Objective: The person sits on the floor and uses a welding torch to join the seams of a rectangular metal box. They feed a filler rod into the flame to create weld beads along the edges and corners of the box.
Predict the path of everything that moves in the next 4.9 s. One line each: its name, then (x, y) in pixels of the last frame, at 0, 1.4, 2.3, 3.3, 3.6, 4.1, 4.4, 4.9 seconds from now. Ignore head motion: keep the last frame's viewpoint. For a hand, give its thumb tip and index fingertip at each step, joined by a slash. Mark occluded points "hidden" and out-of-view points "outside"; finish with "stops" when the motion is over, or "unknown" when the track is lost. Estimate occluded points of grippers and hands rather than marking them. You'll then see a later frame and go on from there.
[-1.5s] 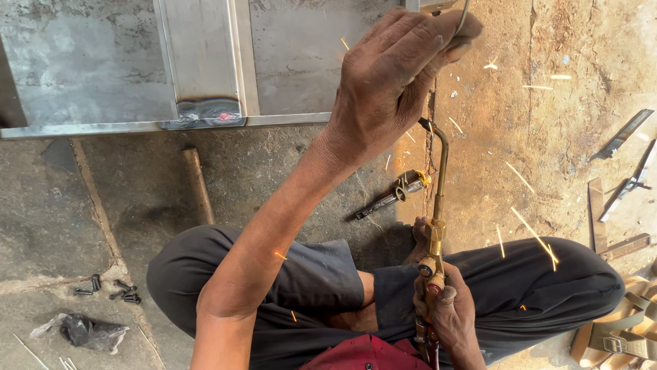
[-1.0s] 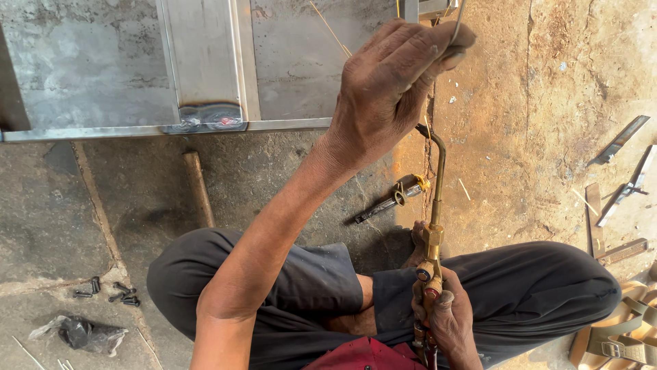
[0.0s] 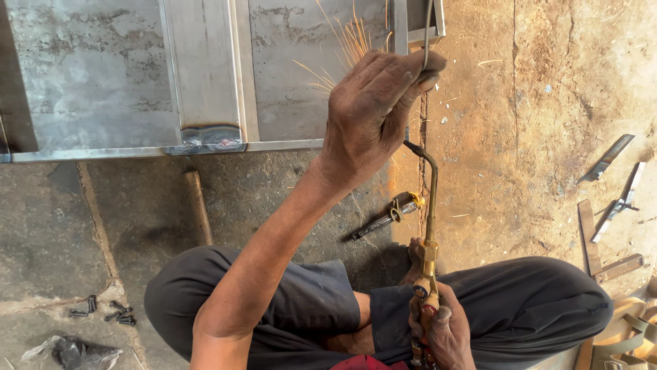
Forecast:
thin filler rod: (427, 41) (438, 43) (439, 48) (434, 57) (437, 56) (438, 59) (433, 61) (427, 62)
left hand: (433, 86)/(438, 62) (435, 92)/(441, 65) (434, 95)/(440, 68) (446, 98)/(453, 81) (447, 103)/(458, 81) (448, 102)/(457, 79) (446, 100)/(453, 80) (439, 102)/(445, 80)
right hand: (443, 307)/(418, 285) (444, 308)/(418, 287) (442, 313)/(416, 290) (455, 311)/(422, 294) (452, 315)/(420, 296) (454, 318)/(421, 296) stops

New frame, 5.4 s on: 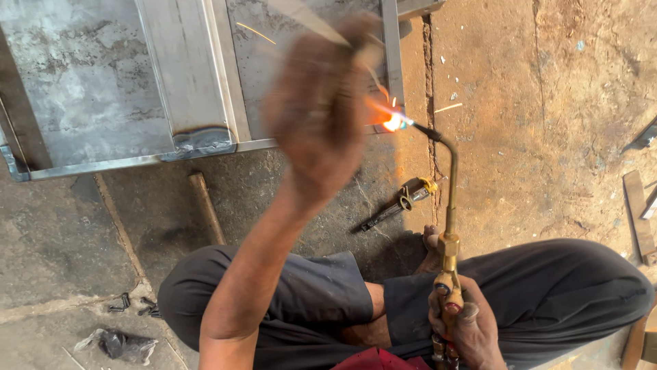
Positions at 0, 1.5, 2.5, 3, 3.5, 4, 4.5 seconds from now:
brass welding torch: (450, 247) (475, 193) (471, 196) (469, 197) (465, 197) stops
thin filler rod: (334, 36) (293, 278) (300, 275) (302, 277) (300, 279) (306, 276) (307, 282)
left hand: (359, 60)/(369, 39) (335, 199)/(333, 186) (344, 196)/(343, 185) (343, 197)/(341, 185) (339, 194)/(337, 181) (341, 199)/(341, 187) (343, 200)/(343, 188)
right hand: (471, 304)/(438, 281) (516, 256)/(486, 248) unknown

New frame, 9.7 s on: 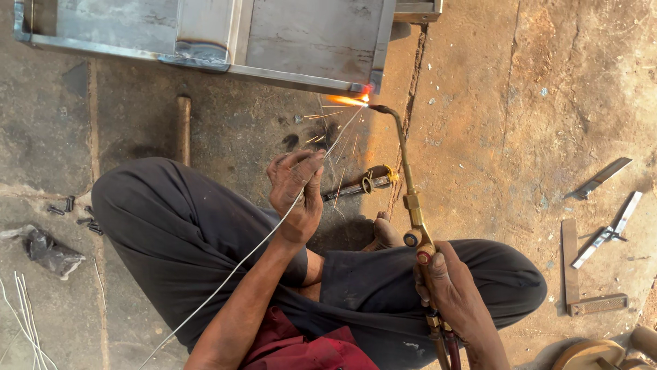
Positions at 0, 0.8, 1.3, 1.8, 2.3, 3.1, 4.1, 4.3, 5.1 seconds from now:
brass welding torch: (413, 205) (413, 204) (413, 203) (413, 204) (413, 207) (418, 227) (372, 199) stops
thin filler rod: (267, 238) (270, 239) (270, 238) (269, 238) (268, 239) (280, 270) (289, 295) stops
left hand: (323, 169)/(324, 159) (324, 171)/(322, 161) (324, 171)/(322, 159) (325, 171)/(321, 158) (325, 171)/(321, 158) (348, 213)/(349, 205) (361, 217)/(363, 196) (361, 217)/(363, 196) (364, 224)/(358, 195)
right hand: (435, 251)/(416, 259) (438, 251)/(420, 264) (437, 252)/(417, 258) (437, 252)/(416, 257) (436, 257)/(416, 259) (424, 272)/(406, 271) (369, 247)/(368, 241) stops

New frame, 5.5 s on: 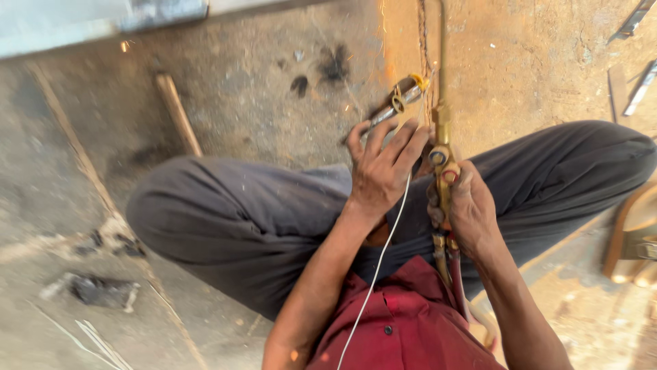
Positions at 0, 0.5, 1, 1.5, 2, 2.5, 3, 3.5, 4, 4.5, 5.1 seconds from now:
brass welding torch: (441, 121) (415, 128) (411, 141) (412, 145) (435, 162) (572, 198) outside outside outside outside (177, 329)
thin filler rod: (388, 242) (388, 202) (388, 193) (389, 195) (389, 197) (261, 178) outside outside (161, 365) (166, 340) (166, 309)
left hand: (409, 146)/(421, 127) (403, 145)/(413, 129) (400, 151)/(407, 134) (403, 154)/(407, 139) (413, 146)/(411, 129) (349, 135)/(375, 126) outside outside outside/(170, 361) (179, 357)/(175, 326) (179, 344)/(175, 315)
right hand: (461, 172)/(433, 173) (446, 176)/(416, 187) (446, 190)/(413, 201) (448, 192)/(416, 203) (454, 195)/(437, 200) (619, 271)/(522, 211) (220, 272)/(238, 254) (135, 227)/(119, 231) (127, 206)/(130, 195) (138, 202)/(131, 206) (88, 99)/(81, 100)

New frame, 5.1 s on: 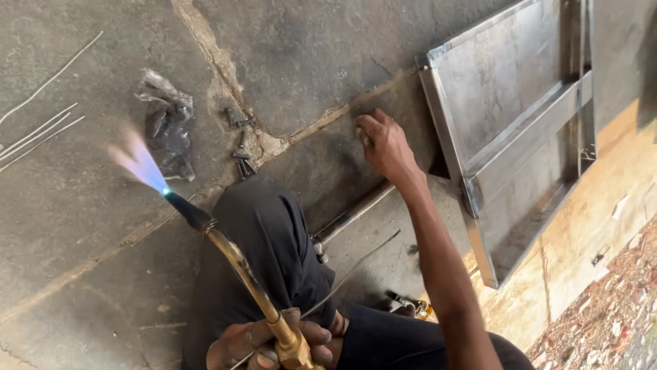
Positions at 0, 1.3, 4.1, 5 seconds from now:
brass welding torch: (277, 324) (252, 353) (279, 338) outside
thin filler rod: (316, 306) (281, 322) (281, 320) outside
left hand: (259, 339)/(286, 309) (227, 366)/(241, 329) (258, 351)/(277, 309) outside/(261, 352)
right hand: (363, 129)/(359, 121) (251, 147)/(245, 142) (436, 214)/(425, 196) (336, 213)/(332, 177)

